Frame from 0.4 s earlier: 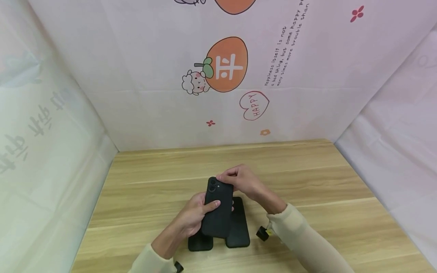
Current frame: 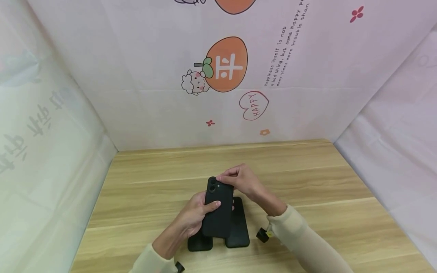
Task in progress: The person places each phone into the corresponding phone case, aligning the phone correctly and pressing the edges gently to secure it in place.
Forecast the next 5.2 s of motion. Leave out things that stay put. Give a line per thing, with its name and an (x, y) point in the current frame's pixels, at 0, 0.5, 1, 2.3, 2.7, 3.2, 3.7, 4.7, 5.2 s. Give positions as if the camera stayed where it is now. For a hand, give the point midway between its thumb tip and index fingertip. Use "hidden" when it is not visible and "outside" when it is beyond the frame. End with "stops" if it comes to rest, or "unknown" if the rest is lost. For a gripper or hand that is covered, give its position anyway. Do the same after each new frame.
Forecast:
black phone in a black case: (218, 208) (206, 191) (205, 190) (213, 194) (213, 193) (214, 194) (209, 188) (209, 188) (212, 196)
left hand: (227, 197) (210, 181) (208, 180) (207, 186) (207, 186) (207, 187) (202, 182) (201, 182) (207, 187)
right hand: (222, 179) (221, 187) (220, 194) (233, 181) (234, 182) (235, 183) (232, 191) (235, 197) (225, 187)

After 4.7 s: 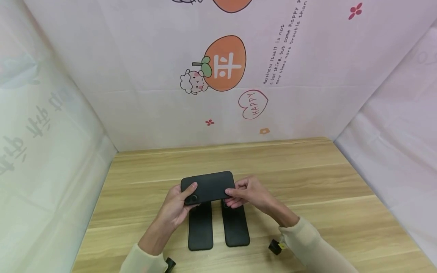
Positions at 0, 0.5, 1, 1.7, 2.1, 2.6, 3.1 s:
black phone in a black case: (208, 187) (212, 195) (213, 198) (212, 177) stops
left hand: (200, 181) (207, 187) (209, 187) (208, 177) (207, 172) (210, 175) (209, 177)
right hand: (235, 196) (225, 186) (221, 193) (222, 179) (222, 179) (224, 181) (224, 182)

